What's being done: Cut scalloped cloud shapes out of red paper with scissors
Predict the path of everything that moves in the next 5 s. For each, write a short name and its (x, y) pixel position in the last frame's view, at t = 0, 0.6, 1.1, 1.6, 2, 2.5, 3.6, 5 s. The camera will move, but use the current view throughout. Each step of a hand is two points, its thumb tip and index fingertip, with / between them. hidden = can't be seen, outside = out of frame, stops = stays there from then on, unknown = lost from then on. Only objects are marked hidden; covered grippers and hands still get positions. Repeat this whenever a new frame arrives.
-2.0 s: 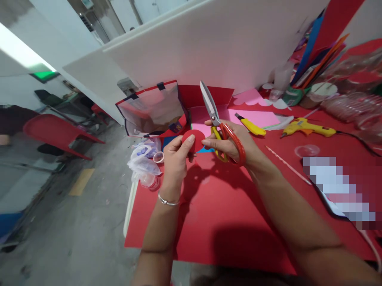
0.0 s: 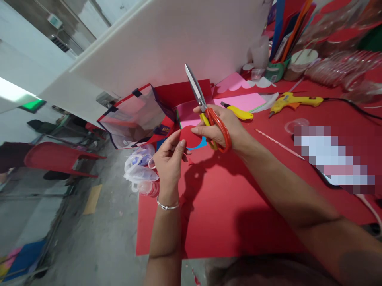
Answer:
scissors with red and yellow handles: (208, 114) (203, 117) (197, 128) (192, 146) (192, 146) (191, 147) (193, 135) (203, 117)
small red paper circle: (190, 137) (184, 138) (172, 144) (162, 149) (162, 149) (162, 149) (168, 146) (190, 143)
left hand: (185, 139)/(180, 132) (185, 137)/(181, 136) (172, 136)/(170, 146) (162, 141)/(162, 152) (162, 142)/(161, 151) (162, 142)/(162, 152) (169, 139)/(169, 145) (184, 140)/(181, 137)
right hand: (186, 133)/(194, 114) (184, 137)/(190, 119) (179, 138)/(189, 135) (186, 151)/(204, 156) (187, 150)/(205, 156) (186, 155)/(206, 156) (179, 152)/(186, 140) (185, 138)/(191, 120)

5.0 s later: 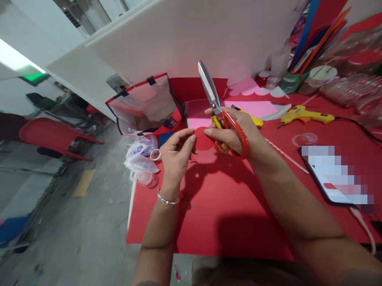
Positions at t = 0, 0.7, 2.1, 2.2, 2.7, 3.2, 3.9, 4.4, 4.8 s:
scissors with red and yellow handles: (221, 114) (218, 116) (212, 125) (212, 126) (210, 144) (211, 143) (211, 144) (211, 141) (216, 121)
small red paper circle: (203, 139) (199, 141) (190, 139) (186, 141) (181, 146) (182, 146) (182, 147) (183, 146) (198, 142)
left hand: (198, 135)/(194, 131) (205, 137)/(196, 130) (187, 129)/(184, 138) (184, 129)/(181, 139) (181, 134)/(173, 146) (182, 133)/(173, 146) (182, 136)/(174, 146) (183, 134)/(177, 146) (194, 131)/(197, 134)
right hand: (199, 132)/(206, 116) (197, 133)/(203, 118) (193, 139)/(198, 127) (197, 138)/(201, 134) (205, 152)/(220, 158) (206, 157)/(223, 157) (207, 155)/(222, 156) (202, 154)/(214, 154) (196, 140)/(202, 123)

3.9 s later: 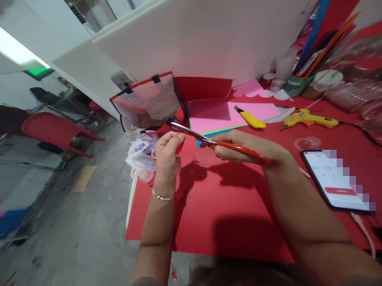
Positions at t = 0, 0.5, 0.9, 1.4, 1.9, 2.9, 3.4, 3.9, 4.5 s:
scissors with red and yellow handles: (215, 144) (215, 141) (220, 121) (228, 113) (230, 112) (245, 101) (252, 122) (262, 151) (290, 222)
small red paper circle: (186, 146) (187, 145) (201, 141) (204, 130) (207, 133) (214, 141) hidden hidden hidden
large red paper sheet with cutouts: (230, 199) (230, 199) (230, 199) (230, 199) (230, 199) (230, 199) (230, 199) (227, 199) (234, 217)
left hand: (186, 135)/(177, 144) (187, 133)/(180, 144) (198, 131)/(200, 133) (206, 135)/(195, 120) (208, 137)/(200, 124) (214, 143)/(206, 131) (209, 139)/(204, 132) (217, 175)/(213, 166) (219, 177)/(214, 170)
right hand: (212, 154)/(225, 156) (206, 153)/(217, 154) (200, 140)/(206, 122) (207, 131)/(213, 115) (208, 129)/(215, 114) (219, 114)/(227, 101) unknown

